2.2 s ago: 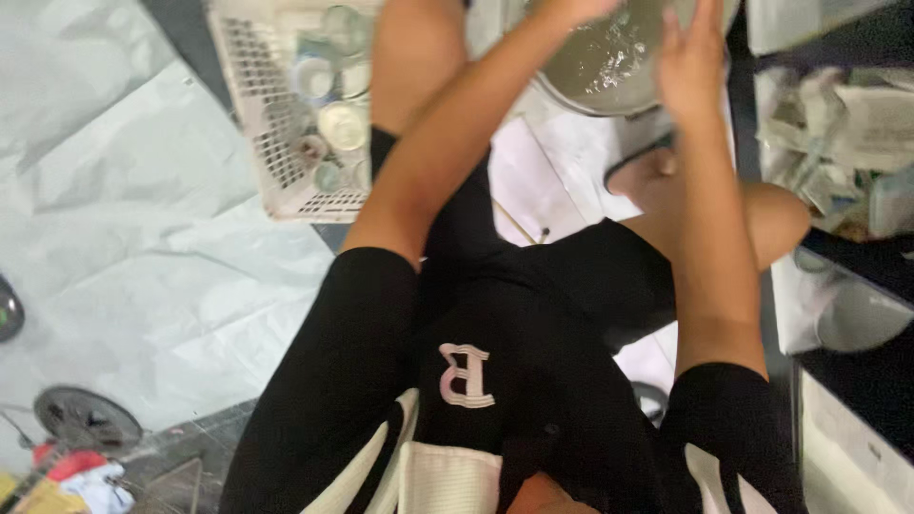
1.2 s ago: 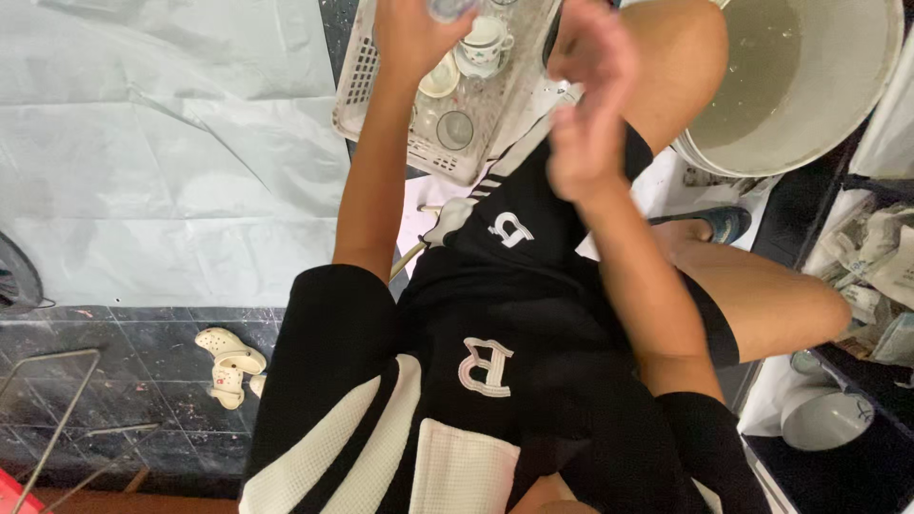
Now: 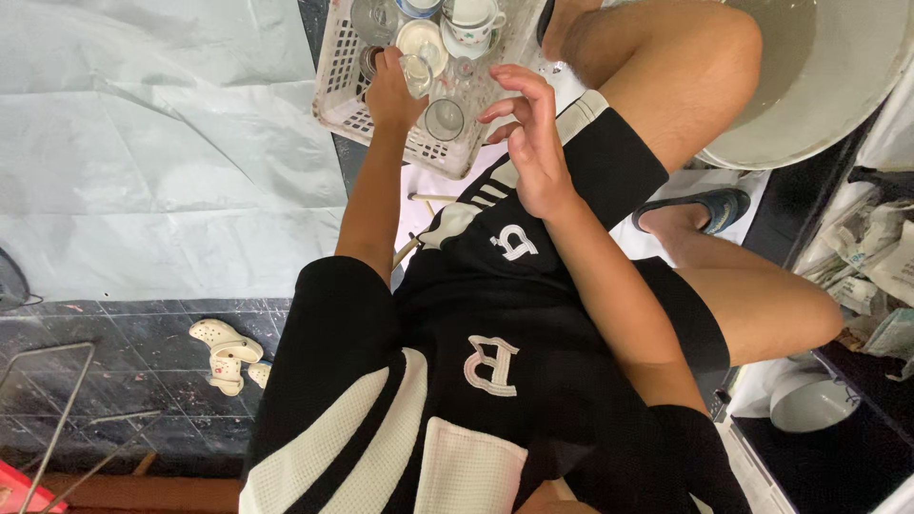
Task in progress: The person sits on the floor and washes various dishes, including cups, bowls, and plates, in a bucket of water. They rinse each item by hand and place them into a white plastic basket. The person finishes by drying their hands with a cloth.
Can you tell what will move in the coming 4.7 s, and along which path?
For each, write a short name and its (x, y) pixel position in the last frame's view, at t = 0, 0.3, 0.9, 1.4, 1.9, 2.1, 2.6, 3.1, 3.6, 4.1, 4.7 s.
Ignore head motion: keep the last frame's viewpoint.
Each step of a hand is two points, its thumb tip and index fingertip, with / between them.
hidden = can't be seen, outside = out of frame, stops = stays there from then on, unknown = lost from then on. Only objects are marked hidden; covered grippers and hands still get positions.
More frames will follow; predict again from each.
clear glass with blue print: (413, 74) (412, 54) outside outside hidden hidden hidden hidden hidden outside outside
small white saucer: hidden hidden hidden hidden hidden hidden hidden hidden (855, 324) (830, 189) (796, 77)
left hand: (427, 97)/(400, 56) (426, 75)/(394, 33) outside outside (582, 26)/outside (738, 156)/(786, 128) (809, 369)/(850, 364) (787, 328)/(814, 319) (837, 273)/(792, 285) (816, 189)/(796, 176) (835, 78)/(852, 43)
right hand: (515, 134)/(506, 77) (522, 130)/(509, 74) (517, 128)/(502, 76) (517, 140)/(509, 83) (693, 218)/(697, 167) (815, 293)/(849, 258) outside outside (832, 361)/(859, 368) (840, 190)/outside (780, 64)/(785, 65)

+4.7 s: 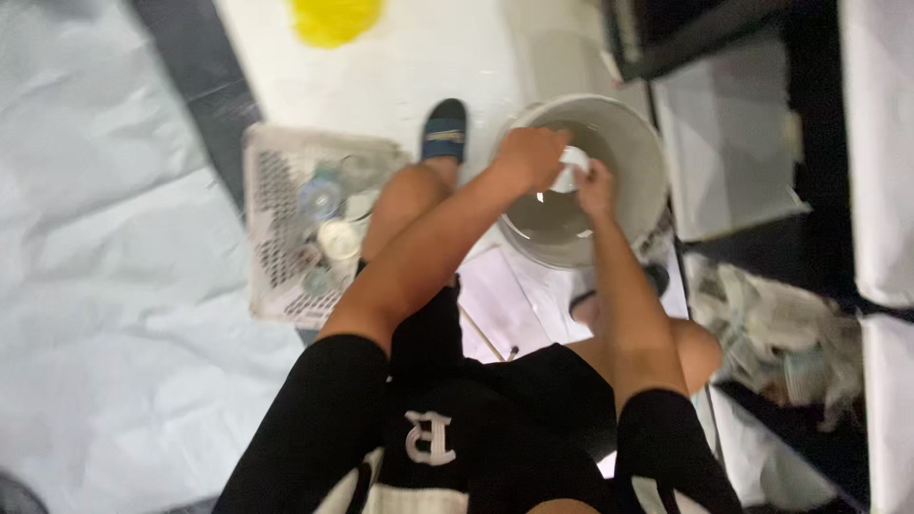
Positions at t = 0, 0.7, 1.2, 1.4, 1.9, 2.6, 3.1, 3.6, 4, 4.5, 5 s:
small white saucer: (570, 167) (565, 172) (568, 161) (572, 158) (581, 155) (585, 154) (574, 166) (556, 168) (565, 148) (583, 160) (590, 156)
left hand: (566, 162)/(563, 142) (571, 143)/(577, 118) (565, 149)/(560, 124) (573, 148)/(565, 135) (583, 146)/(582, 136) (563, 160)/(579, 123) (559, 168)/(570, 141) (549, 147)/(556, 131) (543, 139)/(544, 118) (583, 157)/(583, 136) (581, 161)/(588, 128)
right hand: (572, 162)/(577, 162) (564, 173)/(564, 168) (579, 162)/(575, 158) (586, 155)/(577, 155) (598, 153)/(585, 152) (594, 161)/(598, 147) (582, 169)/(590, 161) (558, 174)/(556, 171) (580, 149)/(576, 145) (596, 166)/(591, 156) (598, 164)/(600, 149)

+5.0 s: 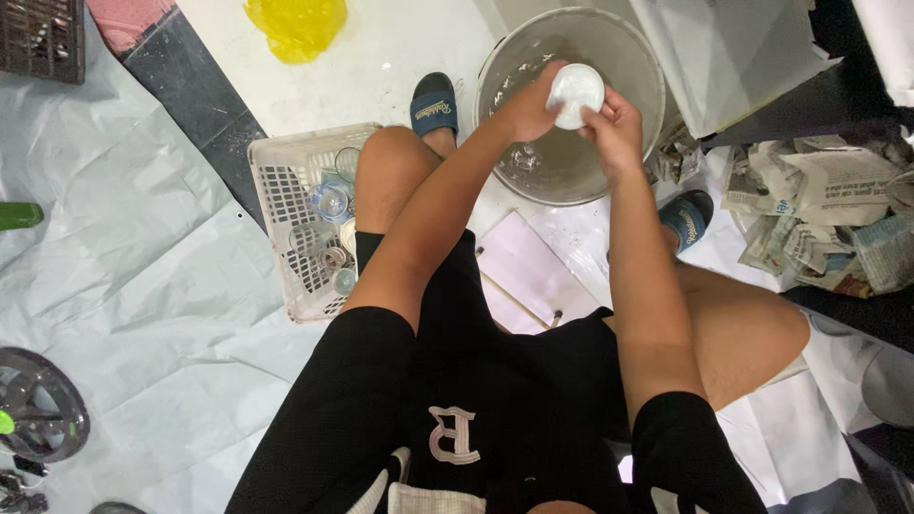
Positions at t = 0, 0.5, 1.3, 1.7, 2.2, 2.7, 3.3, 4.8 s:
small white saucer: (576, 96) (579, 100) (578, 86) (570, 106) (546, 115) (551, 96) (566, 87) (576, 116)
left hand: (566, 105)/(566, 65) (564, 108)/(577, 65) (557, 121)/(557, 74) (543, 108)/(551, 72) (539, 102)/(538, 69) (547, 75)/(532, 61) (562, 73)/(564, 62) (549, 114)/(552, 105)
right hand: (585, 103)/(586, 85) (587, 111)/(589, 87) (590, 93)/(592, 81) (579, 115)/(586, 107) (557, 123)/(555, 114) (565, 94)/(563, 87) (577, 81)/(579, 75) (584, 121)/(592, 115)

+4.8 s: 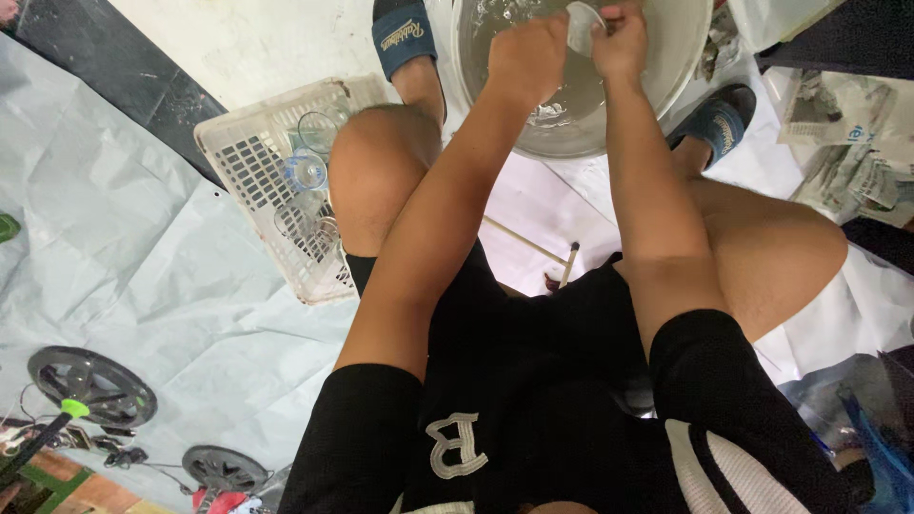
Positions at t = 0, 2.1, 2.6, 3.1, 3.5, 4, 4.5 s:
small white saucer: (583, 29) (607, 17) (474, 86) (350, 150) (257, 198) (340, 189) (356, 168)
left hand: (549, 45)/(551, 29) (538, 16)/(531, 14) unknown
right hand: (593, 24)/(603, 14) (631, 3)/(636, 5) unknown

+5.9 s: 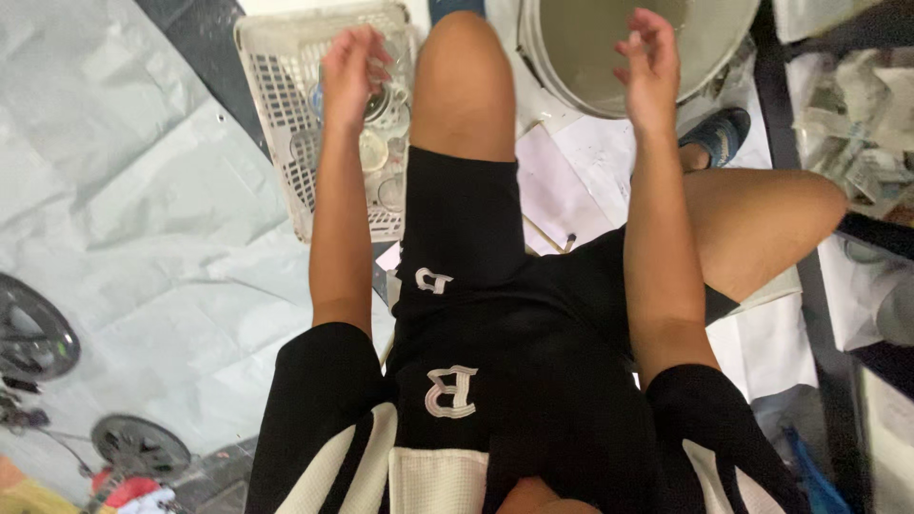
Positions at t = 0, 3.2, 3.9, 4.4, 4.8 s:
plain clear drinking glass: hidden hidden (644, 4) (673, 32) (643, 15)
right hand: (634, 35)/(637, 15) (601, 49)/(611, 15) (626, 34)/outside (647, 51)/outside (648, 40)/outside

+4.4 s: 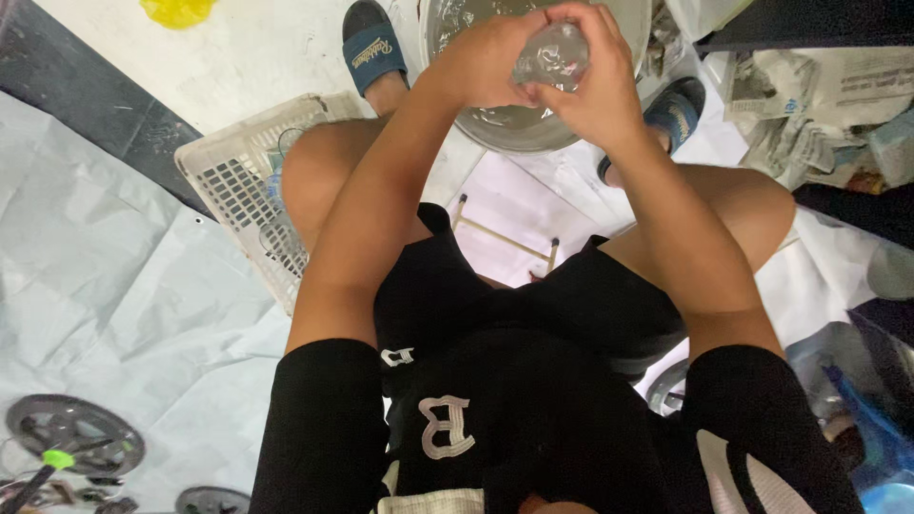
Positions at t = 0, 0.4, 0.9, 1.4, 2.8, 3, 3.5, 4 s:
plain clear drinking glass: (551, 60) (521, 47) (490, 53) (480, 52) (508, 18) (504, 37) (513, 49) (500, 74)
left hand: (538, 99)/(550, 17) (493, 83)/(509, 18) (466, 84)/(472, 38) (478, 82)/(460, 27) (499, 47)/(482, 11) (500, 66)/(493, 4) (512, 82)/(508, 7) (502, 87)/(504, 13)
right hand: (531, 86)/(553, 16) (527, 78)/(559, 0) (535, 152)/(522, 103) (534, 172)/(522, 129) (546, 81)/(521, 34) (538, 81)/(509, 39) (520, 119)/(502, 84) (499, 145)/(472, 105)

